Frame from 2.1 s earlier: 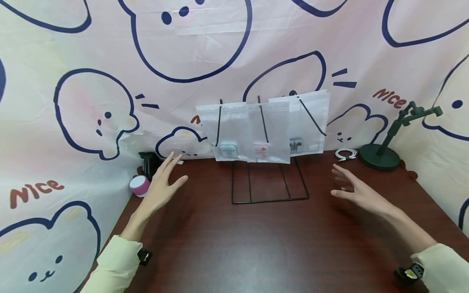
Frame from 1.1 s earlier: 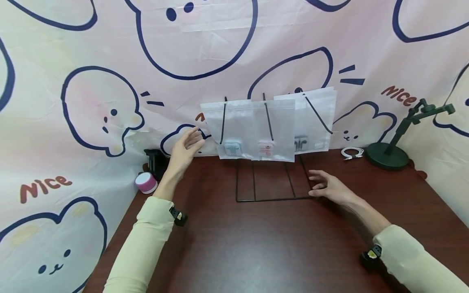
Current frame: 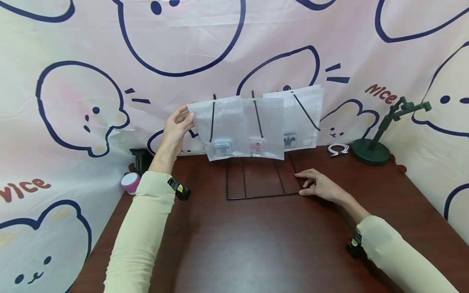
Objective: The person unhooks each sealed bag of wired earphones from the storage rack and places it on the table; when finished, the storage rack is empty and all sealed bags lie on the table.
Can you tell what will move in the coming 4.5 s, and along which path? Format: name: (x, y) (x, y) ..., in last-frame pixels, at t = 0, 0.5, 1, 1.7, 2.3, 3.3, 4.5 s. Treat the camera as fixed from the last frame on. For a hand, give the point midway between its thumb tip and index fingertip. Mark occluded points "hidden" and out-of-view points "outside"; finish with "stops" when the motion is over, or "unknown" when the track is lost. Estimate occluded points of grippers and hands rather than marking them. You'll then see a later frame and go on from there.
sealed bag with blue earphones: (219, 129) (218, 134) (218, 151) (212, 172) (194, 193) (195, 195) (203, 207)
left hand: (188, 109) (187, 114) (186, 128) (177, 142) (158, 163) (167, 163) (181, 176)

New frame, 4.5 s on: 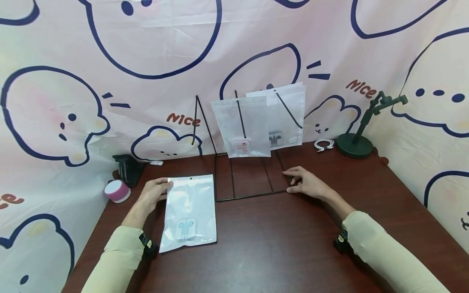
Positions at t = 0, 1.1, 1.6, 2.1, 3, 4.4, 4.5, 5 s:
sealed bag with pink earphones: (242, 127) (242, 127) (242, 127) (242, 127) (242, 129) (247, 165) (247, 168) (244, 177)
left hand: (167, 180) (165, 159) (183, 136) (201, 121) (211, 113) (214, 140) (213, 142) (207, 151)

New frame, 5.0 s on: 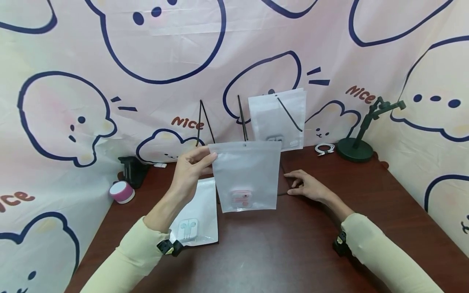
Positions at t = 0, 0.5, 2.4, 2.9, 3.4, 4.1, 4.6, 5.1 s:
sealed bag with pink earphones: (246, 177) (218, 195) hidden (120, 236) (124, 246) (131, 239) (125, 241) (125, 241)
left hand: (211, 152) (180, 169) unknown

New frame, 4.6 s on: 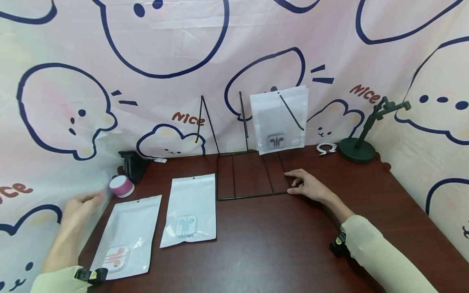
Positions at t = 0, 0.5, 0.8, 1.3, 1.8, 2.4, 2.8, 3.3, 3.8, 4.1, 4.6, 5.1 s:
sealed bag with black earphones: (280, 121) (280, 121) (280, 121) (280, 121) (280, 121) (280, 121) (280, 121) (280, 121) (281, 122) (282, 122) (287, 133) (295, 143)
left hand: (100, 191) (163, 164) (191, 165) (210, 174) (213, 179) stops
right hand: (282, 182) (281, 182) (281, 182) (282, 182) (282, 182) (287, 163) (305, 125) (306, 98) (299, 100) (297, 102) (301, 104) (310, 114)

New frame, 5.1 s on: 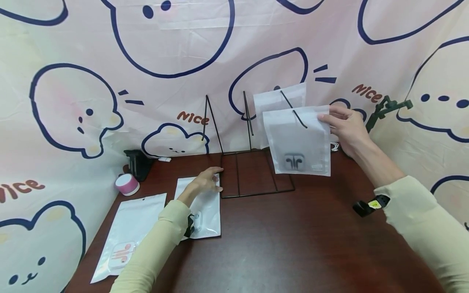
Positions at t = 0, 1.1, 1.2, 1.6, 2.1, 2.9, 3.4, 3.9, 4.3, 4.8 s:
sealed bag with black earphones: (298, 142) (318, 172) (323, 178) (333, 181) (332, 182) (326, 188) (324, 190) stops
right hand: (313, 112) (338, 141) (341, 145) (350, 148) (344, 149) (330, 159) (329, 162) (334, 160) (326, 138) (312, 99)

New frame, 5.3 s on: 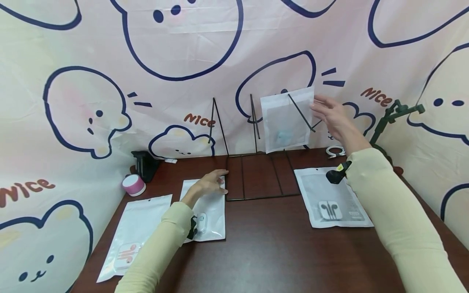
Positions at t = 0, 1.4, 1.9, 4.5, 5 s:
sealed bag with green earphones: (287, 120) (303, 140) (314, 156) hidden hidden
right hand: (306, 100) (321, 116) (333, 127) unknown

